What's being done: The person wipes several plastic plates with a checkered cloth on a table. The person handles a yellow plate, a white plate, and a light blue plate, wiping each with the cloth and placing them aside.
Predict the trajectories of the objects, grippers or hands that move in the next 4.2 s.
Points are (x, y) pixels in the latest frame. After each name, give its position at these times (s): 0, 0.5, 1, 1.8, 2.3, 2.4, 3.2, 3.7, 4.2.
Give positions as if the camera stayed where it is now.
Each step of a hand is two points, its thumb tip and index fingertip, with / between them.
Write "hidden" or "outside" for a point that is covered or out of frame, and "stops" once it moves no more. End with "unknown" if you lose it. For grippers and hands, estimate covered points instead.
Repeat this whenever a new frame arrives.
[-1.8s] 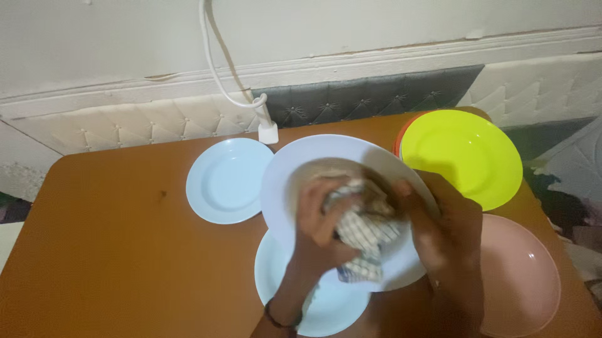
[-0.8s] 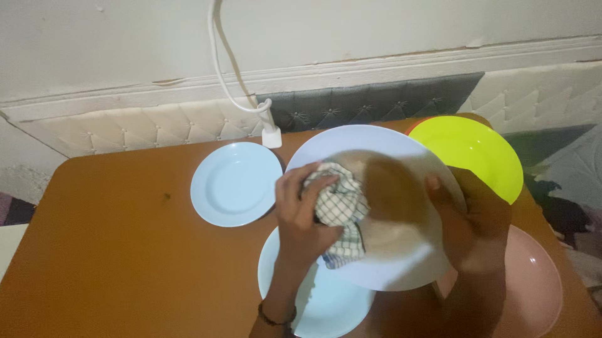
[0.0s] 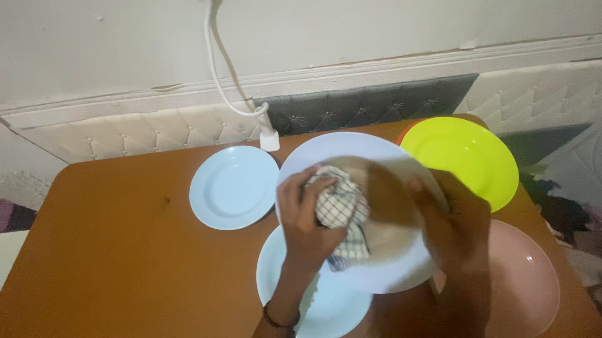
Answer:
white plate with brown-stained center: (362, 212) (339, 226) (355, 213) (343, 191) (330, 194) (333, 193) (339, 197) stops
checkered cloth: (342, 214) (352, 224) (362, 214) (338, 194) (327, 195) (325, 202) (327, 197) (333, 195) (332, 194)
left hand: (343, 213)/(331, 180) (362, 234)/(326, 173) (367, 230)/(319, 174) (289, 185)/(288, 173) (298, 196)/(303, 185) (298, 199)/(303, 187) (296, 199)/(301, 185) (300, 201)/(307, 186) (303, 200)/(312, 187)
right hand: (416, 181)/(414, 170) (356, 210)/(372, 183) (385, 194)/(405, 168) (336, 222)/(348, 168) (328, 217)/(332, 176) (328, 224)/(336, 170) (327, 211)/(327, 169) (334, 208)/(336, 163) (331, 206)/(338, 166)

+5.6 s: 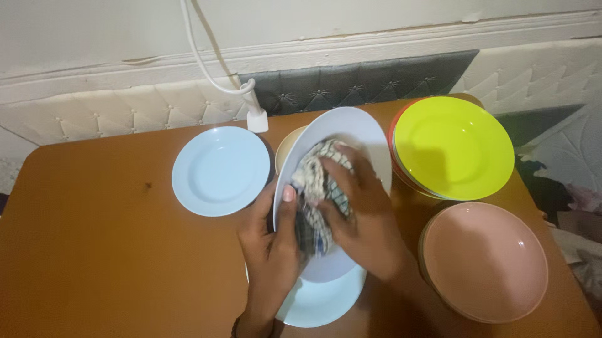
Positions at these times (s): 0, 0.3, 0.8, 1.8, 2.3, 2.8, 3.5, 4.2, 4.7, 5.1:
white plate with brown-stained center: (333, 193) (339, 195) (345, 196) (329, 210) (319, 186) (324, 188) (336, 196) (340, 201) (310, 179) (344, 203)
checkered cloth: (322, 192) (332, 187) (322, 200) (330, 175) (308, 214) (338, 188) (347, 179) (341, 183) (303, 225) (344, 186)
left hand: (288, 192)/(295, 178) (301, 195)/(306, 179) (312, 200)/(306, 184) (277, 196)/(279, 184) (263, 186)/(276, 174) (267, 190)/(279, 175) (280, 200)/(285, 181) (291, 202)/(298, 183) (246, 197)/(256, 177) (299, 202)/(305, 184)
right hand: (317, 201)/(327, 158) (330, 188)/(345, 148) (331, 211)/(333, 168) (342, 195)/(325, 156) (322, 237)/(292, 195) (351, 207)/(336, 168) (356, 196)/(347, 154) (357, 204)/(348, 158) (321, 248)/(297, 202) (358, 205)/(351, 157)

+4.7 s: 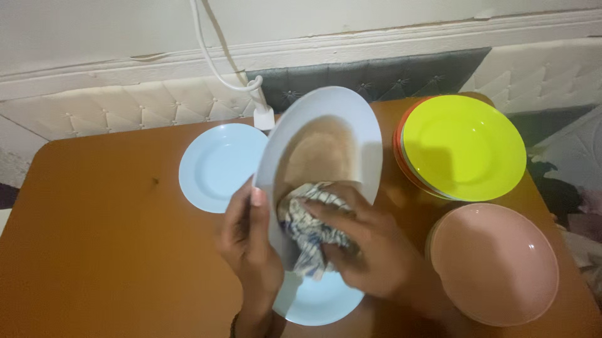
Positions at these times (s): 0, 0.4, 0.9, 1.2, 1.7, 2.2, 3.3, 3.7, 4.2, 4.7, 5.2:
white plate with brown-stained center: (318, 178) (353, 202) (318, 181) (333, 181) (353, 205) (328, 182) (336, 209) (328, 204) (312, 176) (336, 197) (314, 180)
checkered cloth: (311, 224) (353, 185) (339, 192) (317, 217) (359, 185) (316, 218) (328, 201) (356, 179) (319, 201) (351, 183) (304, 218)
left hand: (254, 196)/(263, 175) (307, 201)/(313, 183) (245, 192)/(255, 172) (265, 193)/(277, 177) (309, 200)/(314, 184) (281, 188)/(286, 172) (295, 193)/(301, 181) (280, 192)/(284, 179) (247, 195)/(256, 177) (281, 199)/(285, 185) (254, 192)/(260, 178)
right hand: (329, 247)/(305, 201) (367, 205)/(360, 156) (345, 217)/(338, 168) (329, 241)/(312, 194) (368, 201)/(368, 155) (326, 239)/(311, 192) (335, 217)/(330, 170) (364, 192)/(368, 149) (327, 228)/(319, 177) (357, 206)/(358, 154) (313, 241)/(295, 193)

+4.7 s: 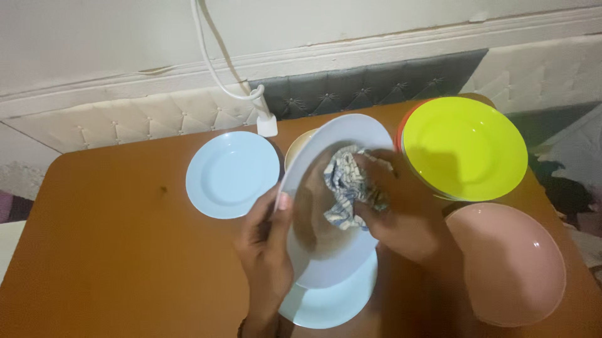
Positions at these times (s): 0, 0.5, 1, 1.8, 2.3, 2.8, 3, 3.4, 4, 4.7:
white plate with brown-stained center: (337, 200) (315, 184) (345, 205) (344, 207) (324, 194) (343, 207) (347, 205) (324, 198) (337, 214) (310, 178)
checkered cloth: (351, 186) (306, 222) (351, 189) (349, 191) (314, 229) (344, 195) (335, 209) (340, 189) (337, 198) (416, 183)
left hand: (283, 204)/(287, 190) (257, 198)/(264, 184) (293, 204)/(296, 186) (290, 204)/(296, 191) (268, 203)/(275, 186) (293, 209)/(297, 191) (303, 206)/(306, 188) (260, 203)/(264, 187) (290, 204)/(295, 190) (208, 180)/(229, 166)
right hand: (358, 209)/(356, 158) (316, 244)/(297, 198) (359, 209)/(360, 159) (355, 210)/(361, 160) (324, 251)/(315, 198) (351, 215)/(355, 163) (342, 225)/(342, 171) (347, 208)/(342, 157) (344, 212)/(339, 162) (405, 187)/(409, 151)

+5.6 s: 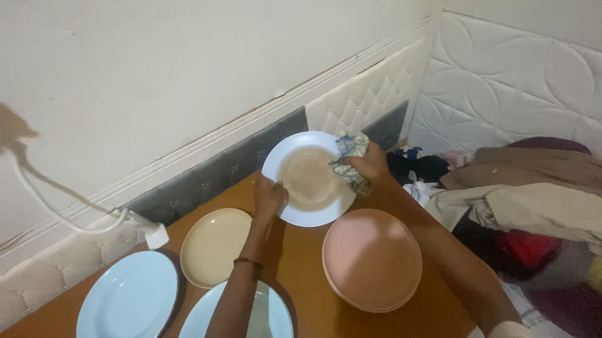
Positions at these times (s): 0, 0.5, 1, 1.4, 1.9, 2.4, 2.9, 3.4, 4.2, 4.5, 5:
checkered cloth: (351, 160) (365, 146) (280, 186) (167, 297) (194, 310) (200, 310) (198, 315) (199, 316) (197, 318) (191, 324) (188, 326)
light blue rimmed plate: (128, 300) (128, 300) (128, 300) (128, 300) (125, 316) outside outside outside outside stops
light blue rimmed plate: hidden hidden hidden hidden hidden hidden outside outside outside (115, 337) (119, 310)
left hand: (281, 183)/(278, 177) (281, 182)/(270, 174) (196, 207)/(196, 202) (154, 302)/(141, 296) outside/(138, 325) outside outside outside outside outside (77, 334)/outside
right hand: (342, 159)/(349, 144) (356, 147)/(365, 135) (270, 193)/(273, 175) (177, 309)/(161, 285) (213, 315)/(186, 298) (218, 316)/(191, 299) (216, 322)/(188, 305) (215, 323)/(189, 304) (208, 328)/(191, 301) (198, 332)/(185, 301) (198, 334)/(186, 307)

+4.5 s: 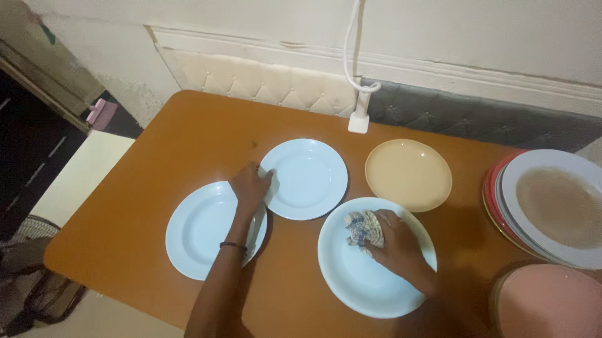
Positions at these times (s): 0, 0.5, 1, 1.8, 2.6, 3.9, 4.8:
checkered cloth: (364, 230) (362, 229) (361, 230) (353, 232) (332, 247) (401, 247) (393, 264)
light blue rimmed plate: (303, 178) (312, 161) (287, 142) (212, 220) (224, 222) (233, 217) (233, 217)
large light blue deep plate: (377, 257) (377, 257) (377, 257) (377, 257) (377, 257) (377, 257) (398, 278)
left hand: (274, 171)/(260, 166) (282, 151)/(270, 151) (254, 135)/(247, 135) (176, 198)/(172, 197) (191, 207)/(177, 206) (382, 227)/(386, 209) (392, 226)/(386, 218)
right hand: (364, 241)/(373, 209) (364, 243)/(371, 215) (363, 243)/(372, 215) (354, 246)/(364, 217) (330, 254)/(335, 228) (402, 263)/(410, 232) (398, 280)/(393, 244)

